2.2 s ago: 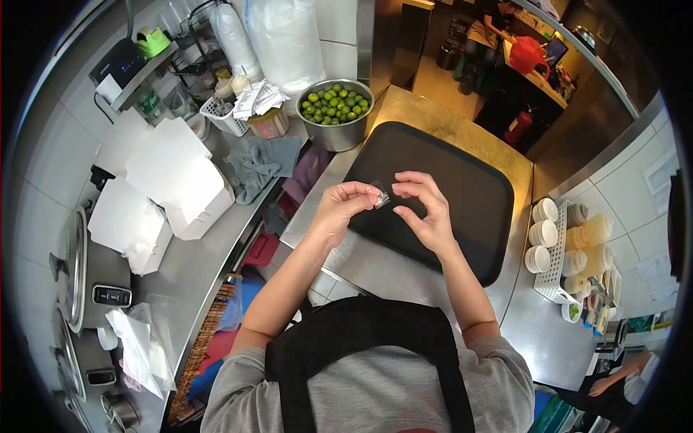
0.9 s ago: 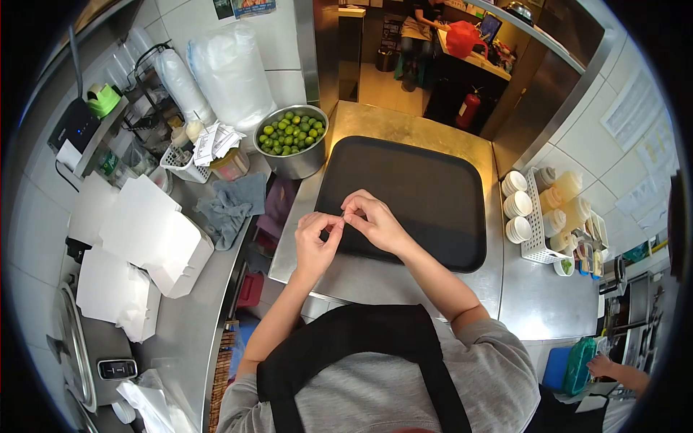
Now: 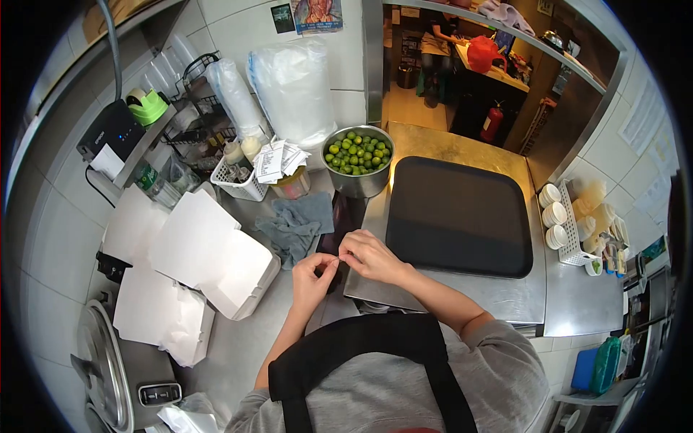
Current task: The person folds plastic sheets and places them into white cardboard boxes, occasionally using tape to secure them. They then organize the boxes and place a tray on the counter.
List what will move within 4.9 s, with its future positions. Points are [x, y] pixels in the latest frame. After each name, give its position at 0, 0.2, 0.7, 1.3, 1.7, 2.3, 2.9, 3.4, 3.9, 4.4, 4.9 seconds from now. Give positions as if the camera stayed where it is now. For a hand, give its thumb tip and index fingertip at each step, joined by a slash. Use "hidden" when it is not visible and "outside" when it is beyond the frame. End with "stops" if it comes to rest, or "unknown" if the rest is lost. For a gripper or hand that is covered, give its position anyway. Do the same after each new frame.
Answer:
small piece of clear tape: [339, 258] [328, 231] [273, 232] [254, 267] [245, 284] hidden hidden [246, 289] hidden hidden hidden
white cardboard takeout box: [214, 254] [214, 254] [219, 256] [226, 261] [229, 266] [228, 259] [233, 263] [225, 264] [190, 257] stops
left hand: [336, 262]/[335, 257] [310, 262]/[295, 238] [261, 295]/[259, 287] [273, 301]/[269, 296] [201, 313]/[202, 309] [254, 295]/[259, 291] [254, 294]/[255, 293] [255, 313]/[250, 307] [223, 317]/[215, 308] [238, 408]/[225, 406] outside
right hand: [345, 255]/[347, 252] [338, 229]/[340, 228] [284, 229]/[287, 227] [251, 261]/[253, 259] [252, 277]/[254, 275] [260, 283]/[259, 278] [245, 259]/[250, 254] [242, 224]/[241, 216] [266, 224]/[266, 218] [274, 239]/[270, 232] [200, 424]/[194, 421]

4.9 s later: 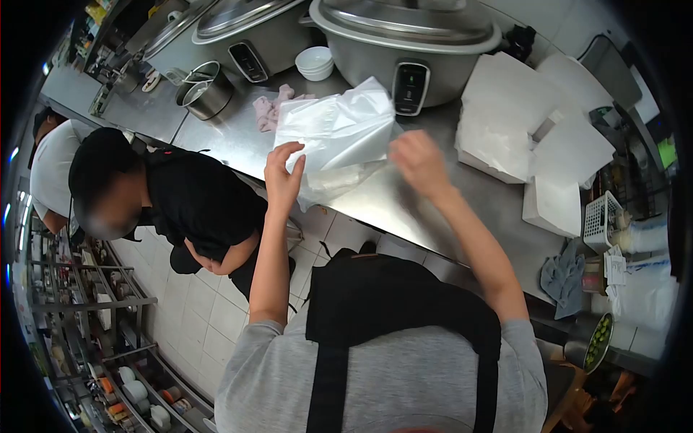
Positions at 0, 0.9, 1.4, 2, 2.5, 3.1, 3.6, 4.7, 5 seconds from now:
translucent plastic sheet: hidden [321, 127] [319, 129] [331, 119] [308, 46] [412, 76] [497, 191] [497, 205] [499, 209]
stack of translucent plastic sheets: [334, 132] [334, 132] [334, 132] [340, 139] [349, 149] [320, 154] [331, 148] [324, 144] [324, 144]
left hand: [301, 154]/[298, 143] [327, 174]/[329, 170] [311, 176]/[312, 171] [320, 141]/[323, 134] [345, 106]/[348, 86] [284, 105]/[293, 99] [317, 101]/[323, 101] [491, 134]/[500, 111] [474, 148]/[463, 121]
right hand: [396, 157]/[401, 147] [348, 143]/[352, 138] [353, 151]/[359, 147] [347, 77]/[351, 81] outside [529, 61]/[533, 67] [594, 212]/[593, 215] [544, 244]/[538, 244] [549, 239]/[543, 237]

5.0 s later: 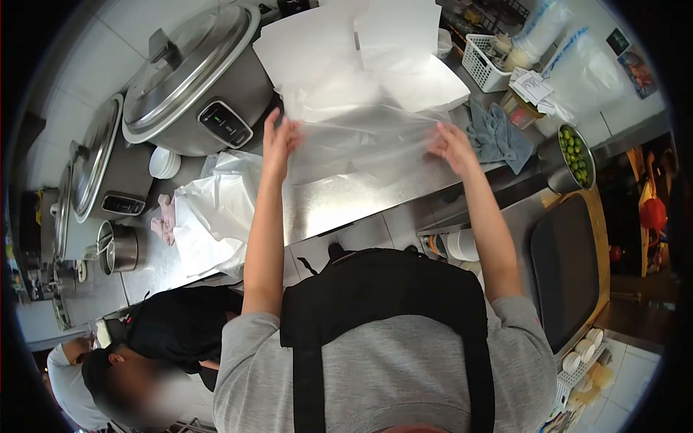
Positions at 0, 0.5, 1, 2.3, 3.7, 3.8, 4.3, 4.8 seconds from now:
translucent plastic sheet: [368, 143] [375, 160] [375, 186] [360, 129] [369, 160] [369, 155] [365, 184] [359, 162]
left hand: [299, 121]/[279, 108] [304, 188]/[279, 156] [307, 234]/[295, 205] [304, 64]/[306, 61] [326, 232]/[322, 228] [327, 234]/[329, 231] [325, 266]/[331, 263] [299, 198]/[301, 191]
right hand: [437, 123]/[434, 126] [420, 185]/[417, 184] [448, 197]/[448, 193] [381, 30]/[383, 29] [432, 197]/[432, 192] [434, 202]/[436, 199] [448, 230]/[453, 221] [432, 157]/[426, 151]

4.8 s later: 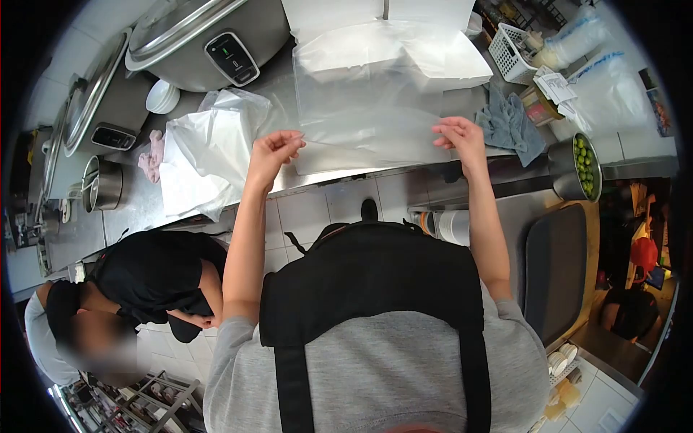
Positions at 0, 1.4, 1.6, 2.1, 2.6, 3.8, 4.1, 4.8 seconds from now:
translucent plastic sheet: [368, 114] [367, 109] [366, 109] [367, 106] [368, 106] [369, 97] [371, 112] [369, 133]
left hand: [297, 140]/[301, 134] [290, 114]/[287, 113] [295, 125]/[289, 118] [297, 126]/[292, 116] [322, 127]/[324, 118] [357, 47]/[360, 27] [317, 74]/[321, 65] [312, 160]/[312, 158]
right hand: [445, 124]/[440, 119] [432, 108]/[441, 102] [435, 112]/[445, 101] [441, 114]/[447, 100] [404, 128]/[401, 121] [424, 36]/[421, 29] [449, 80]/[449, 75] [430, 158]/[430, 155]

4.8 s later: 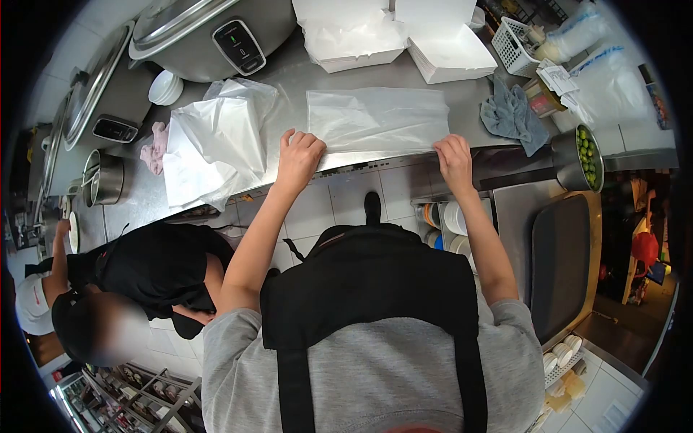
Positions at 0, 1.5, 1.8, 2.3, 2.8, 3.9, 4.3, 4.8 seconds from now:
translucent plastic sheet: [378, 120] [356, 110] [356, 97] [348, 103] [348, 102] [347, 105] [347, 99] [328, 130]
left hand: [321, 147]/[321, 145] [300, 99]/[295, 95] [291, 92]/[286, 87] [282, 152]/[282, 142] [305, 154]/[299, 146] [295, 95]/[287, 92] [304, 113]/[270, 93] [286, 167]/[247, 145]
right hand: [438, 145]/[438, 142] [399, 80]/[403, 75] [412, 69]/[416, 64] [359, 124]/[355, 95] [353, 111]/[350, 80] unknown

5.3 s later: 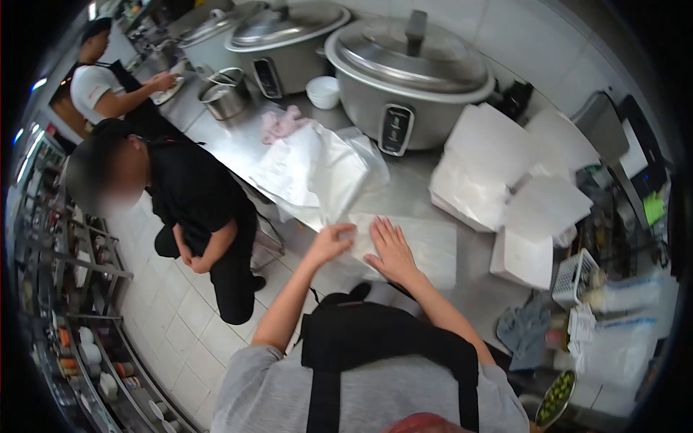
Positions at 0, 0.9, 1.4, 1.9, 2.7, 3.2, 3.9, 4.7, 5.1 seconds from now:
translucent plastic sheet: [403, 249] [390, 247] [400, 254] [519, 287] [531, 277] [521, 280] [530, 287] [516, 279] [516, 279]
left hand: [351, 239]/[355, 222] [347, 241]/[357, 226] [342, 215]/[363, 202] [476, 242]/[492, 233] [508, 230]/[522, 227] [513, 226]/[522, 227] [527, 274]/[548, 267] [506, 278]/[526, 266] [497, 281]/[522, 266]
right hand: [369, 254]/[378, 223] [423, 245]/[435, 217] [464, 271]/[463, 269] [559, 314]/[560, 311] [550, 320]/[548, 318] [533, 329]/[529, 328] [540, 302]/[559, 291] [506, 289]/[528, 274] [503, 290]/[518, 273]

